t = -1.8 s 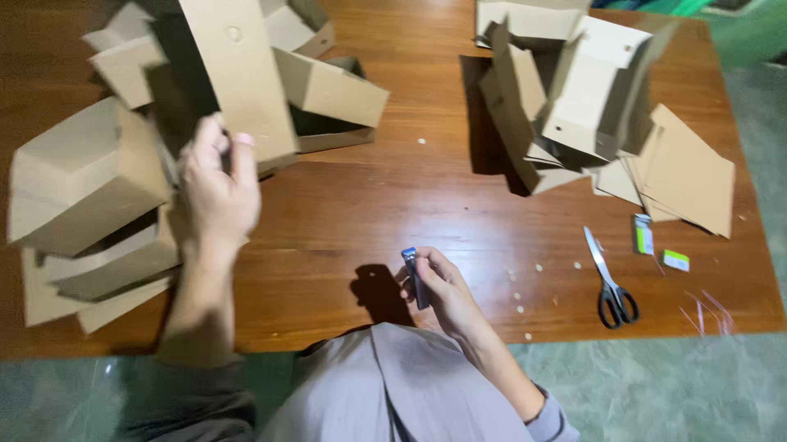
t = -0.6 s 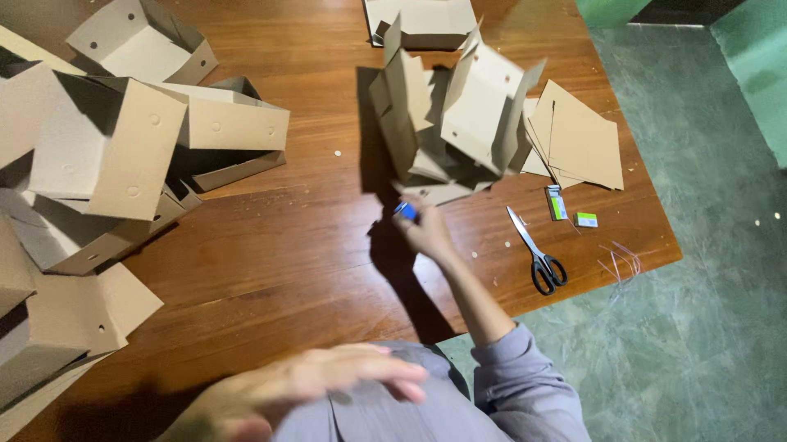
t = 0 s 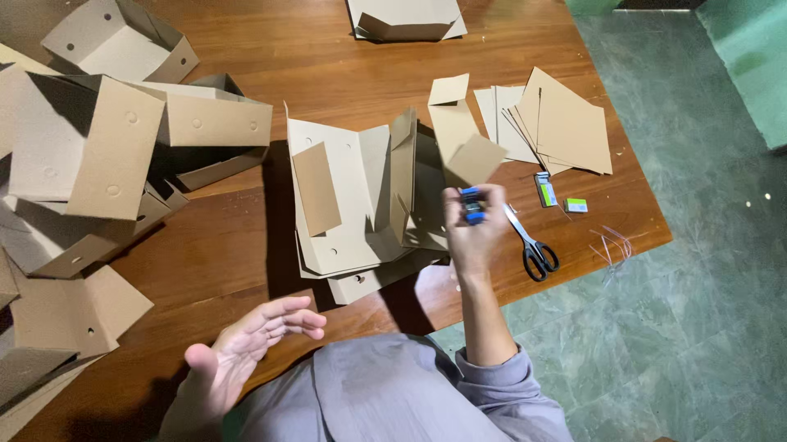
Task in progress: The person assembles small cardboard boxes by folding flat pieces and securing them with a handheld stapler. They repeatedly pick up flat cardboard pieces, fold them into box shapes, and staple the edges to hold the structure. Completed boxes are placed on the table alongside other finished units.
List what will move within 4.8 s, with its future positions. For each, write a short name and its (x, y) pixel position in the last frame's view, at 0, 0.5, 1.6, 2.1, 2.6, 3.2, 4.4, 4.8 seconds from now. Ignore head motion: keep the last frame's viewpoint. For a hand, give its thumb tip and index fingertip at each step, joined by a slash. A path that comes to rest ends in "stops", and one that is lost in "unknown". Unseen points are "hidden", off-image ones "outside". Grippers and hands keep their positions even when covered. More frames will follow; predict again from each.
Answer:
blue handheld stapler: (472, 205) (462, 161) (467, 244) (448, 271) (473, 238) (456, 232) (478, 216) (470, 218)
cardboard box with punched holes: (460, 141) (435, 156) (420, 278) (402, 322) (359, 317) (325, 322) (323, 260) (324, 244)
left hand: (183, 347)/(306, 308) (260, 365)/(326, 309) (323, 336)/(354, 294) (360, 378)/(339, 285) (270, 364)/(306, 295) (288, 360)/(271, 273) (265, 282)/(269, 252) (227, 261)/(272, 244)
right hand: (449, 189)/(471, 194) (442, 150)/(443, 160) (419, 247)/(456, 156) (391, 277)/(411, 221) (448, 217)/(447, 187) (413, 222)/(425, 211) (446, 210)/(453, 210) (444, 214)/(448, 215)

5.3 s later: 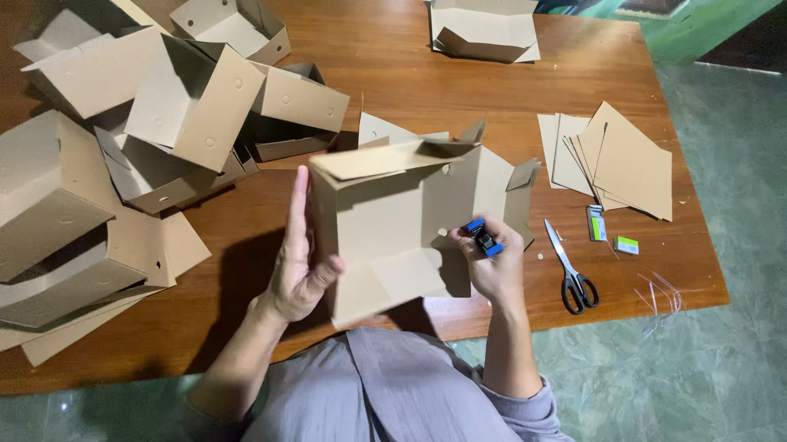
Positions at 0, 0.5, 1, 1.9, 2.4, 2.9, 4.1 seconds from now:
blue handheld stapler: (483, 238) (494, 237) (412, 284) (417, 292) (562, 248) (493, 288) (420, 334)
cardboard box with punched holes: (396, 227) (395, 233) (397, 210) (398, 218) (394, 267) (409, 257) (381, 281)
left hand: (332, 263)/(293, 178) (340, 261)/(331, 203) (356, 285)/(351, 245) (349, 297)/(338, 238) (311, 345)/(301, 250) (392, 343)/(372, 270) (394, 315)/(401, 306)
right hand: (459, 235)/(460, 233) (475, 231)/(474, 225) (430, 299)/(402, 269) (452, 270)/(403, 266) (514, 223)/(529, 201) (444, 275)/(452, 248) (406, 374)/(402, 301)

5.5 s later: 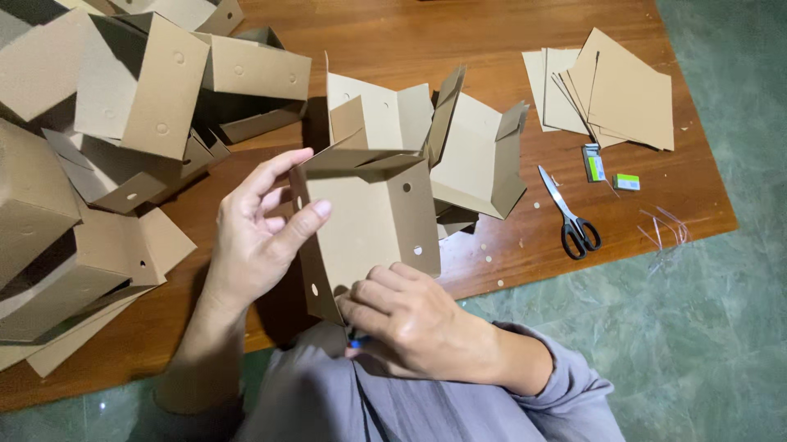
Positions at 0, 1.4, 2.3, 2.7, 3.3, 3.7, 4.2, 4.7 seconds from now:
blue handheld stapler: (357, 336) (402, 275) (420, 264) (494, 236) (436, 280) (407, 300) (460, 229) (442, 230)
cardboard box with punched holes: (366, 227) (380, 197) (371, 185) (410, 240) (375, 284) (370, 281) (234, 161) (67, 87)
left hand: (321, 211)/(305, 156) (358, 273)/(335, 220) (338, 280)/(342, 262) (392, 343)/(368, 276) (377, 290)/(403, 245) (383, 296)/(410, 250) (160, 218)/(116, 149) (190, 187)/(140, 154)
right hand: (350, 361)/(341, 309) (402, 284)/(380, 264) (457, 245)/(407, 228) (432, 235)/(446, 201) (434, 325)/(420, 256) (390, 323)/(389, 275) (456, 249)/(447, 213) (440, 234)/(431, 213)

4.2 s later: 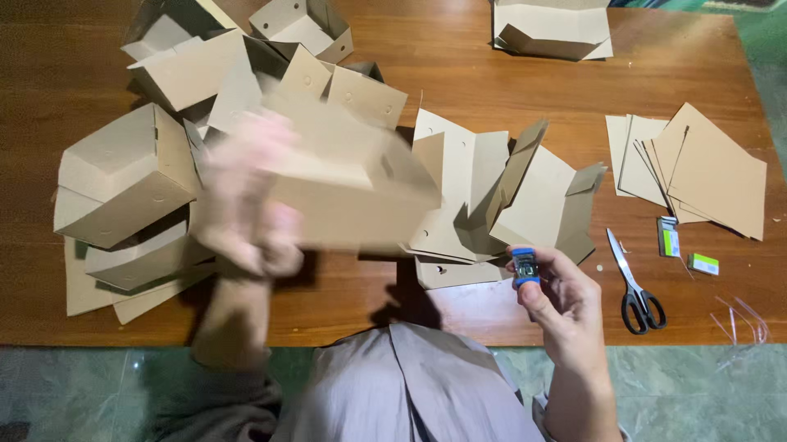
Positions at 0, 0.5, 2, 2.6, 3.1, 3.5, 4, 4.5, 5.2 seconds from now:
blue handheld stapler: (525, 266) (504, 266) (510, 249) (530, 270) (597, 283) (590, 275) (546, 276) (568, 283) (526, 293)
cardboard box with punched holes: (338, 172) (240, 100) stops
plain folded cardboard box: (544, 199) (544, 199) (493, 200) (505, 191) (596, 200) (546, 239) (562, 220) (533, 243) (533, 225)
creased cardboard blank with holes: hidden hidden hidden (471, 233) (544, 196) stops
left hand: (285, 208)/(273, 150) (293, 189)/(265, 155) (462, 250)/(440, 189) (413, 239)/(400, 189) (417, 217)/(398, 169) (447, 283)/(481, 276) (461, 319)/(477, 267) (454, 326)/(462, 268) (438, 307)/(437, 253)
right hand: (519, 285)/(514, 250) (501, 269)/(494, 247) (496, 249)/(491, 239) (496, 259)/(497, 251) (565, 255)/(573, 245) (547, 260)/(571, 218) (504, 266)/(520, 246) (532, 263)/(533, 268) (511, 293)/(496, 267)

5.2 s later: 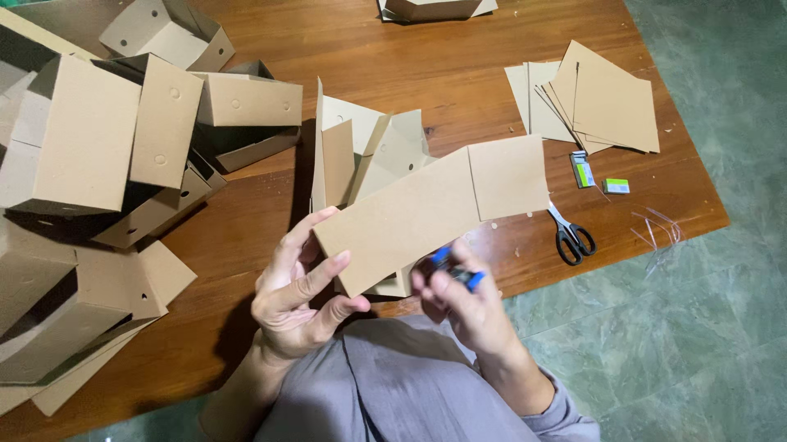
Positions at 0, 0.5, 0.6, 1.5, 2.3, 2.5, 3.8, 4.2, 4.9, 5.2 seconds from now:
blue handheld stapler: (454, 269) (400, 310) (402, 314) (576, 223) (487, 290) (468, 325) (403, 341) (391, 316) (374, 315) (395, 250)
plain folded cardboard box: (418, 211) (427, 213) (424, 211) (417, 246) (383, 238) (356, 262) (350, 296) (348, 271) (366, 241) (395, 268)
left hand: (364, 310)/(348, 255) (380, 321)/(369, 273) (380, 317)/(377, 282) (325, 320)/(306, 246) (389, 332)/(359, 247) (371, 338)/(393, 271) (355, 327)/(395, 276) (372, 323)/(398, 259) (307, 226)/(298, 177) (325, 272)/(342, 215)
right hand: (439, 274)/(422, 250) (417, 314)/(379, 279) (416, 311)/(383, 275) (540, 230)/(550, 188) (435, 280)/(436, 247) (410, 325)/(427, 272) (397, 388)/(376, 289) (368, 352)/(379, 296) (362, 340)/(361, 286) (372, 272)/(392, 228)

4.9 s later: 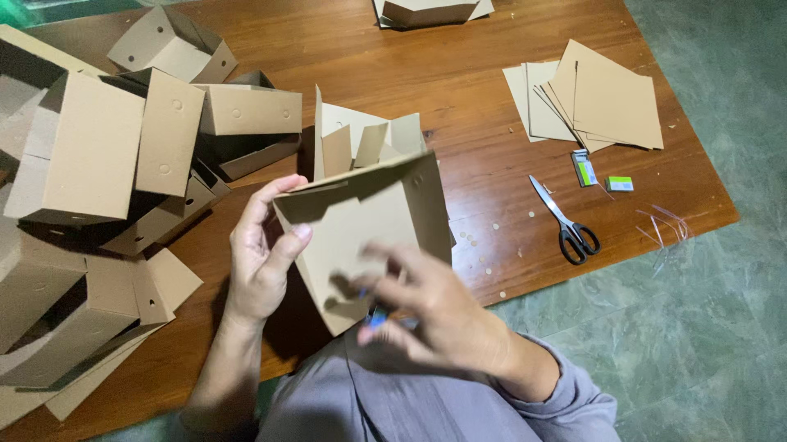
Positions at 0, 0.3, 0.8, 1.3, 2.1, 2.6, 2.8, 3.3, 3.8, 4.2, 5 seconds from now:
blue handheld stapler: (374, 312) (394, 248) (399, 283) (411, 322) (392, 318) (484, 245) (487, 243) (456, 272) (405, 292) (398, 295) (384, 92)
plain folded cardboard box: (366, 239) (395, 266) (390, 217) (403, 247) (385, 232) (343, 260) (362, 253) (386, 273) (373, 297) (362, 290) (359, 64)
left hand: (307, 226)/(298, 178) (326, 270)/(342, 215) (353, 319)/(325, 231) (390, 334)/(374, 261) (375, 343)/(322, 235) (328, 366)/(255, 271) (374, 354)/(295, 289) (365, 305)/(361, 223) (368, 296)/(390, 255) (372, 299)/(393, 253) (295, 268)/(295, 243)
right hand: (362, 337)/(360, 283) (372, 269)/(391, 226) (397, 304)/(379, 274) (419, 299)/(372, 275) (400, 301)/(355, 293) (446, 247)/(448, 207) (442, 238)/(438, 206) (420, 266)/(410, 243) (408, 319)/(395, 273) (378, 313)/(391, 282) (375, 105)/(382, 80)

